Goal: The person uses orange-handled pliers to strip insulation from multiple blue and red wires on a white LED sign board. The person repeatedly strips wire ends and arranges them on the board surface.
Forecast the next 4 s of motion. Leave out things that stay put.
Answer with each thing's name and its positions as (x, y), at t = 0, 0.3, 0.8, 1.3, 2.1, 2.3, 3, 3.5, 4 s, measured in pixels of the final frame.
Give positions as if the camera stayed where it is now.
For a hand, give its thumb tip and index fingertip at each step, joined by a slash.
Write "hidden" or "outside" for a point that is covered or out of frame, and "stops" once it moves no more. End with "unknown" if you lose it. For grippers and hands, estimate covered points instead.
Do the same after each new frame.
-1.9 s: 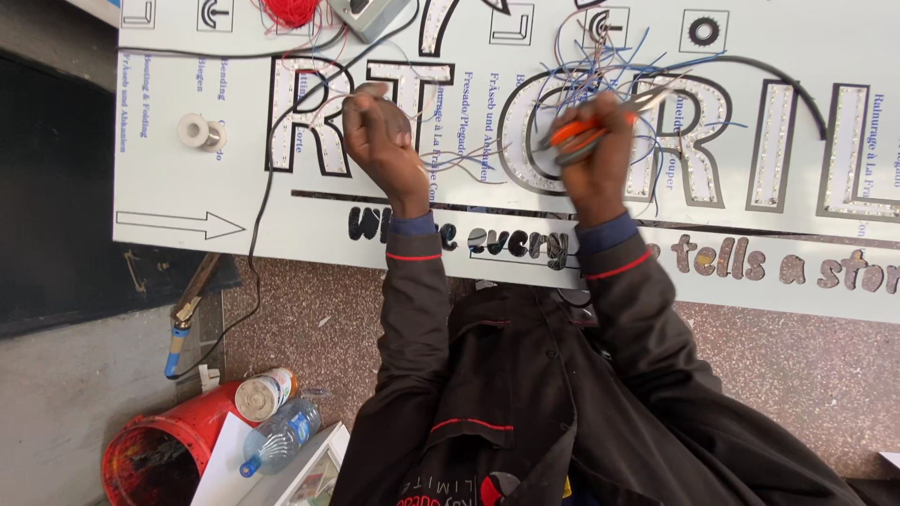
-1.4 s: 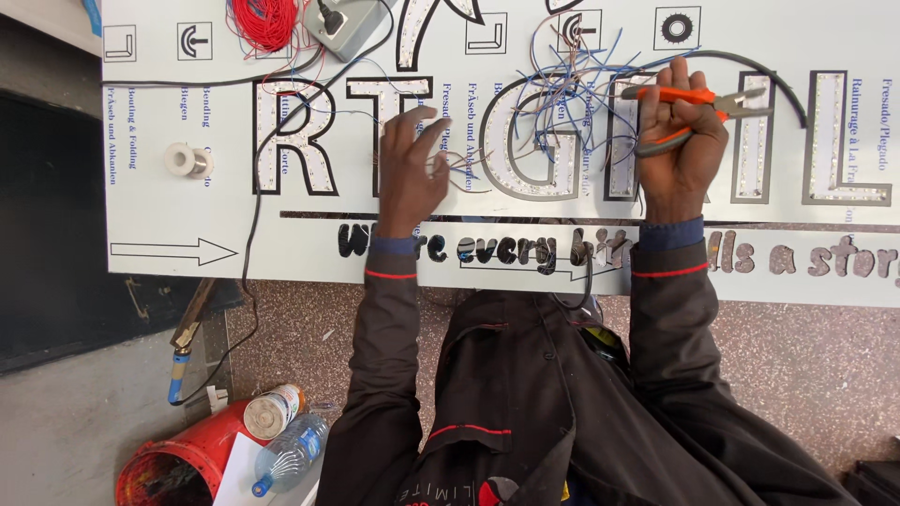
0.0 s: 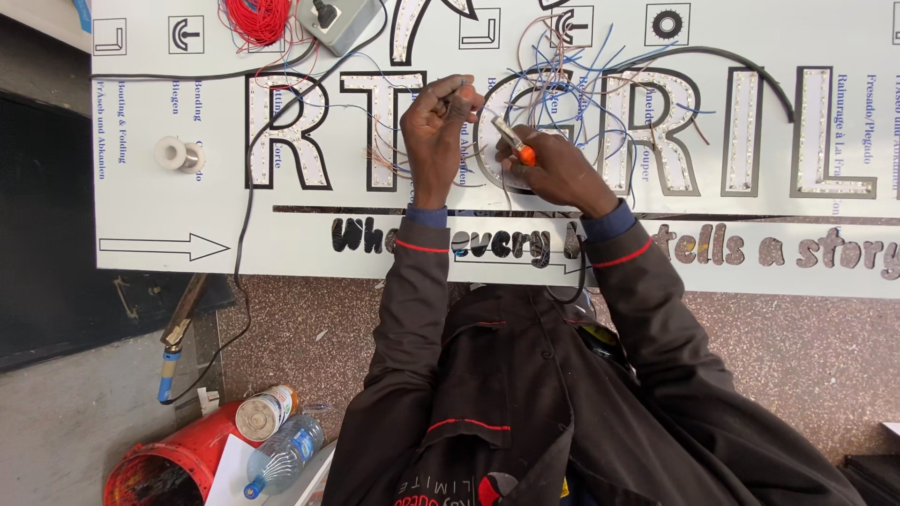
orange-handled pliers: (515, 142) (551, 117) (569, 119) (521, 129) (512, 132) (499, 138) (544, 134) (523, 143) (515, 150)
loose bunch of cut blue and red wires: (579, 96) (587, 70) (617, 66) stops
short blue wire: hidden hidden (497, 90) (497, 132) (452, 76) (419, 110) (430, 69) (494, 148) (488, 159)
left hand: (470, 96)/(469, 81) (445, 106)/(453, 92) (483, 108)/(486, 93) (498, 141)/(501, 132) (479, 121)/(484, 98) (451, 115)/(469, 115) (431, 107)/(445, 93) (480, 160)/(473, 181) (473, 168)/(467, 185)
right hand: (510, 165)/(505, 157) (544, 135)/(538, 104) (557, 118)/(545, 84) (517, 115)/(511, 95) (491, 137)/(499, 137) (473, 163)/(460, 136) (517, 135)/(521, 116) (499, 174)/(494, 161) (484, 165)/(491, 165)

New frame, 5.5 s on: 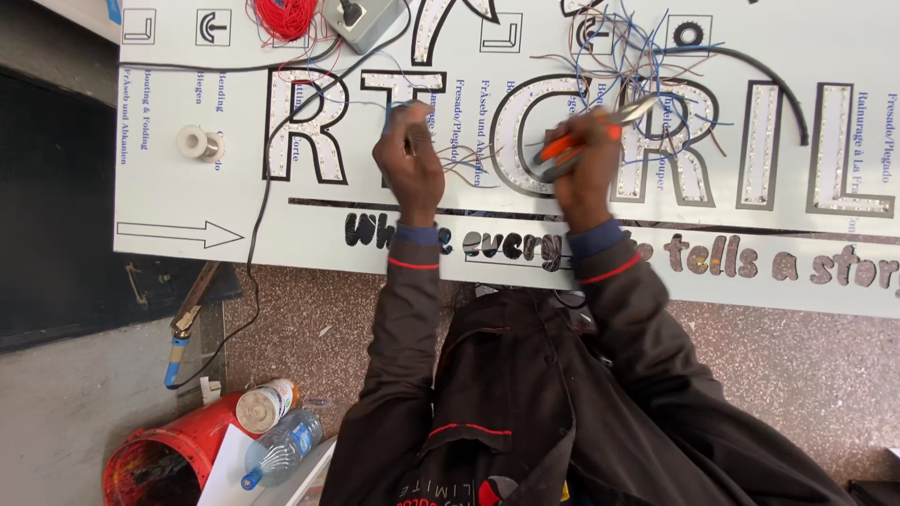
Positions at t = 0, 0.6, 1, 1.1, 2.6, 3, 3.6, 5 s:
orange-handled pliers: (593, 134) (671, 120) (671, 126) (670, 129) (600, 132) (584, 137) (573, 138) (548, 125)
short red wire: hidden hidden hidden hidden (582, 135) (563, 148) (530, 200) (506, 99)
left hand: (396, 111)/(420, 109) (545, 127)/(564, 113) (547, 136)/(579, 138) (532, 139)/(586, 126) (575, 134)/(585, 130) (560, 140)/(572, 135) (533, 143)/(559, 148) (489, 134)/(499, 144)
right hand: (565, 132)/(587, 124) (642, 133)/(658, 83) (638, 144)/(656, 94) (633, 144)/(651, 94) (584, 122)/(587, 108) (565, 128)/(580, 112) (554, 130)/(570, 122) (539, 159)/(522, 120)

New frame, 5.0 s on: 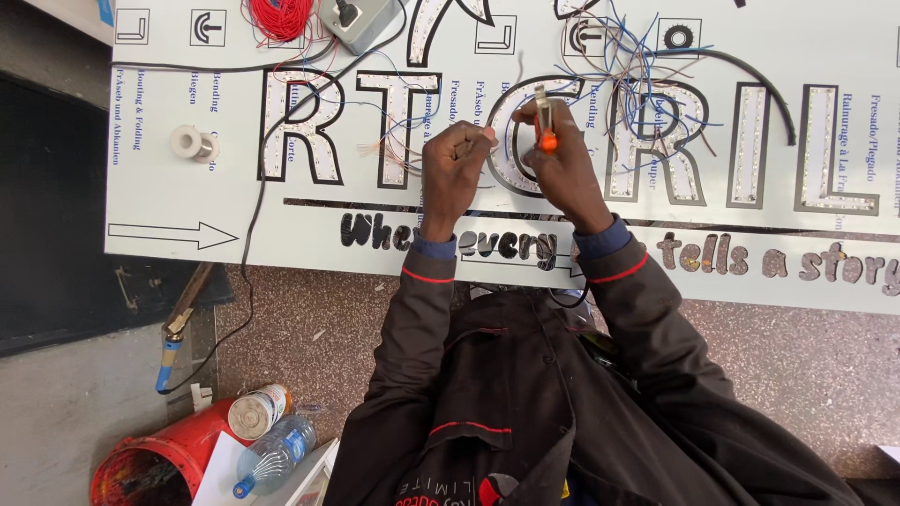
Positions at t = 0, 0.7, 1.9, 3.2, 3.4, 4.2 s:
orange-handled pliers: (544, 126) (539, 123) (496, 140) (697, 132) (672, 144) (640, 159)
short red wire: (503, 101) (502, 123) (435, 89) hidden hidden hidden
short blue wire: hidden hidden hidden (599, 65) (601, 57) (595, 95)
left hand: (486, 135)/(496, 145) (485, 137)/(482, 154) (454, 102)/(476, 98) (591, 51)/(590, 49) (577, 38)/(573, 40) (563, 126)/(564, 116)
right hand: (536, 159)/(519, 121) (511, 130)/(520, 108) (487, 161)/(482, 149) (678, 149)/(683, 103) (652, 161)/(650, 115) (613, 171)/(615, 144)

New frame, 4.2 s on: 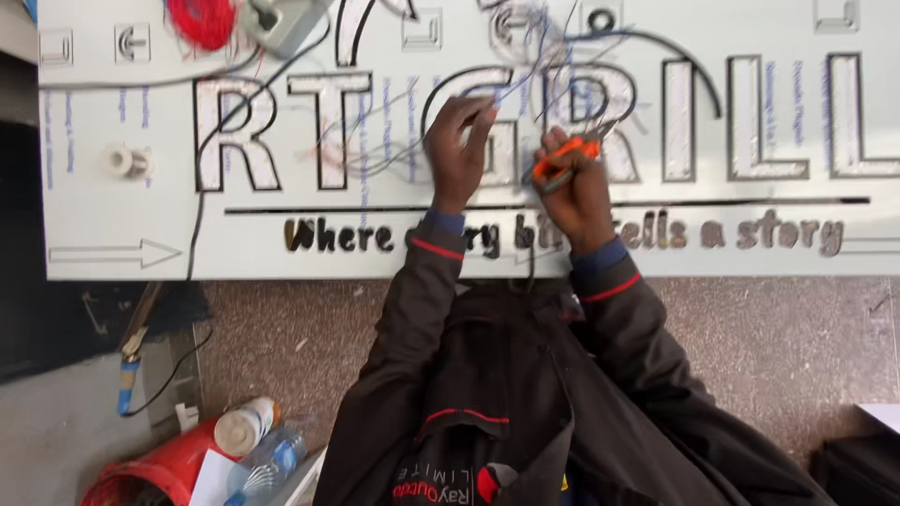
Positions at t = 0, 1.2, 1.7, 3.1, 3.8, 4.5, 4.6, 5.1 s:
orange-handled pliers: (577, 152) (504, 135) (505, 137) (470, 147) (526, 147) (495, 149) (492, 154) (474, 167)
short blue wire: (515, 90) (487, 140) (479, 133) (394, 82) (398, 91) (470, 146) (467, 153) (447, 175)
left hand: (488, 121)/(489, 111) (483, 140)/(493, 133) (483, 131)/(467, 132) (423, 98)/(448, 114) (404, 104)/(430, 112) (462, 159)/(458, 174) (459, 171)/(452, 184) (439, 178)/(429, 197)
right hand: (551, 165)/(553, 139) (503, 120)/(504, 110) (496, 130)/(506, 133) (451, 163)/(451, 157) (518, 132)/(517, 128) (476, 181)/(468, 138) (465, 181)/(461, 152) (446, 187)/(446, 184)

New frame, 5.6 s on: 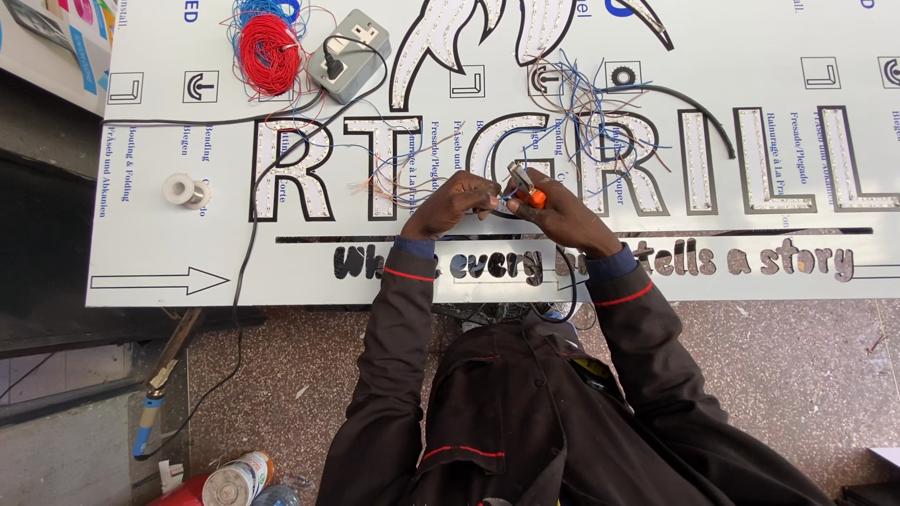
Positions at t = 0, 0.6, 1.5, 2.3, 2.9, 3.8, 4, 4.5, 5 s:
orange-handled pliers: (530, 190) (531, 181) (524, 186) (661, 146) (642, 148) (572, 156) (553, 156) (543, 171) (535, 170)
short blue wire: (503, 198) (505, 151) (408, 137) hidden hidden hidden hidden hidden hidden
short blue wire: hidden hidden hidden hidden (557, 125) (555, 143) (538, 153) (526, 171) (516, 159)
left hand: (497, 201)/(484, 217) (505, 166)/(512, 160) (411, 144)/(429, 143) (514, 146)/(517, 131) (536, 137)/(553, 135) (547, 138)/(555, 130) (540, 155)/(550, 153) (535, 177)/(537, 171) (526, 164)/(515, 179)
right hand: (500, 206)/(512, 182) (505, 203)/(509, 193) (493, 183)/(510, 173) (640, 149)/(644, 116) (620, 159)/(622, 121) (548, 156)/(556, 135) (531, 147)/(543, 137) (527, 150)/(540, 147) (517, 168)/(533, 166)

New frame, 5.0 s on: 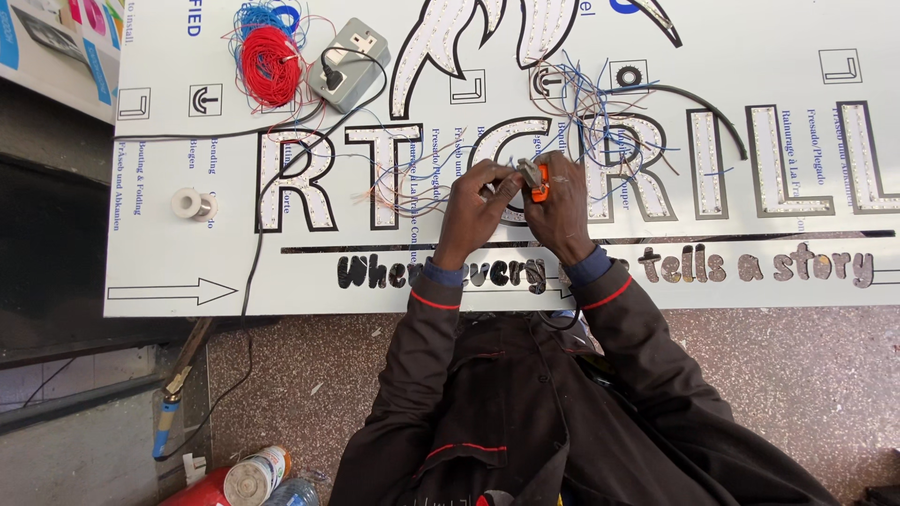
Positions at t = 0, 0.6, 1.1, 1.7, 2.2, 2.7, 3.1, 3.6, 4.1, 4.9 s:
orange-handled pliers: (536, 180) (527, 189) (568, 166) (549, 178) (544, 179) (544, 182) (542, 180) (544, 167) (503, 162) (680, 127)
short blue wire: (515, 171) (506, 142) (497, 114) (519, 184) (514, 187) (515, 188) (512, 189) (507, 145) (441, 108) hidden
left hand: (524, 179)/(513, 192) (430, 129)/(442, 135) (492, 137)/(506, 139) (511, 190)/(500, 207) (504, 196)/(488, 210) (505, 199)/(488, 214) (504, 197)/(489, 211) (509, 155)/(518, 168) (465, 122)/(485, 132) (445, 136)/(417, 109)
right hand: (518, 178)/(533, 176) (517, 176)/(525, 183) (546, 187)/(552, 148) (528, 200)/(532, 184) (519, 202)/(519, 204) (518, 200)/(521, 206) (520, 198)/(525, 207) (519, 194)/(519, 180) (495, 184)/(492, 173) (686, 105)/(658, 114)

